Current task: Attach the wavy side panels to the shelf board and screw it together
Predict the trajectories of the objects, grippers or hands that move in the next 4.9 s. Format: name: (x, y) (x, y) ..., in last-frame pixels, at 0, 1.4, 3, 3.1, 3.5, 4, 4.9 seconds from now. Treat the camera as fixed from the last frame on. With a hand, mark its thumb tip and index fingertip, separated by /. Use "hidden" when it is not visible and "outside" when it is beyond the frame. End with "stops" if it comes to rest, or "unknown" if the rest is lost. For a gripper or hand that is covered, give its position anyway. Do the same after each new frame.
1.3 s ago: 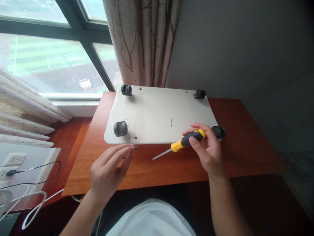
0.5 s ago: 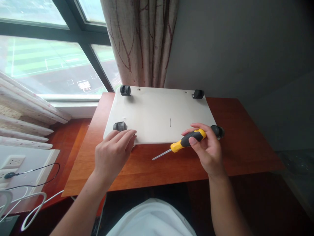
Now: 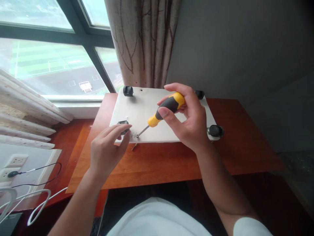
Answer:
yellow and black screwdriver: (161, 114) hidden hidden (118, 110) hidden hidden (130, 113)
metal screw: (137, 136) (137, 136) hidden (146, 136) hidden hidden (152, 136)
right hand: (161, 112)/(164, 90) (141, 121)/(143, 97) (188, 144)/(184, 140) stops

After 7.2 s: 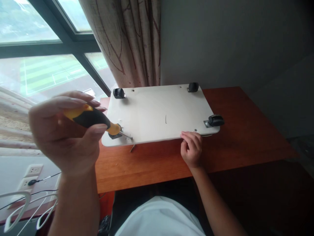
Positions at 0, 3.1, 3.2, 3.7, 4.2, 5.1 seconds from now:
left hand: (103, 123)/(80, 103) (88, 116)/(68, 102) (93, 119)/(67, 101) (97, 140)/(70, 109) (89, 123)/(67, 101) (93, 110)/(88, 97)

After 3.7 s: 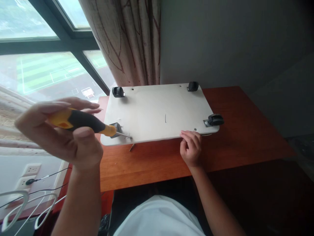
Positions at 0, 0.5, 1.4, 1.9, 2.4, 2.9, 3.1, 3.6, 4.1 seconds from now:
yellow and black screwdriver: (95, 125) (96, 119) (103, 117) (105, 117) (105, 117) (103, 117) (101, 121) stops
left hand: (96, 139)/(67, 107) (87, 121)/(64, 98) (91, 108)/(86, 95) (94, 112)/(82, 95) (98, 111)/(82, 89) (93, 111)/(79, 95) (106, 119)/(76, 106) (106, 121)/(74, 104) (98, 122)/(70, 106)

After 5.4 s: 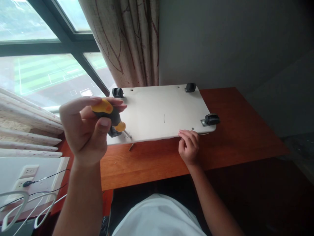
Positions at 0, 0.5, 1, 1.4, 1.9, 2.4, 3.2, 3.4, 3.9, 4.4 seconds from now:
yellow and black screwdriver: (114, 120) (115, 117) (113, 117) (109, 115) (89, 118) (153, 159) (161, 160) (161, 160) (173, 134) (161, 87)
metal screw: (132, 147) (132, 147) (132, 147) (132, 147) (132, 147) (132, 147) (126, 130) (124, 125) (121, 114) (131, 88)
left hand: (114, 122)/(101, 103) (121, 117)/(96, 97) (106, 118)/(96, 95) (101, 114)/(93, 92) (80, 119)/(79, 99) (163, 164)/(171, 151) (133, 150)/(135, 144) (133, 151)/(139, 146) (118, 117)/(116, 111) (129, 86)/(130, 84)
right hand: (184, 139)/(177, 135) (184, 139)/(178, 135) (184, 139)/(178, 135) (184, 139)/(178, 135) (185, 139)/(179, 135) (165, 160)/(163, 146) (178, 150)/(175, 146) (178, 151)/(174, 147) (196, 122)/(190, 120) (185, 66)/(178, 70)

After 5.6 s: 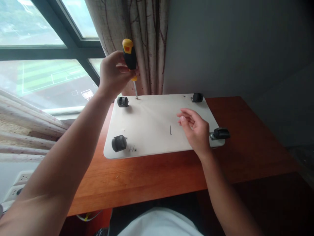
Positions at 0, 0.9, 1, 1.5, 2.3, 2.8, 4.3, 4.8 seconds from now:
left hand: (139, 74)/(133, 63) (136, 76)/(129, 66) (136, 77)/(128, 66) (133, 74)/(120, 50) (130, 64)/(128, 47) (129, 58)/(128, 45) (124, 60)/(126, 44) (132, 62)/(133, 43)
right hand: (182, 118)/(181, 111) (198, 144)/(194, 140) (198, 145)/(194, 140) (196, 151)/(192, 145) (188, 157)/(187, 149) stops

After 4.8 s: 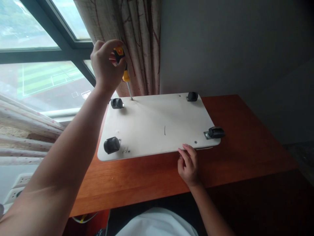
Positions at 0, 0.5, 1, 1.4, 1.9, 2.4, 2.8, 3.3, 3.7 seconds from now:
yellow and black screwdriver: (125, 71) (121, 72) (120, 71) (118, 72) (118, 73) (120, 73) stops
left hand: (124, 64)/(124, 45) (124, 62)/(118, 49) (119, 60)/(115, 47) (122, 60)/(113, 50) (120, 58)/(112, 51) (123, 60)/(113, 47) (122, 61)/(115, 52) (122, 60)/(112, 50) (123, 61)/(118, 52)

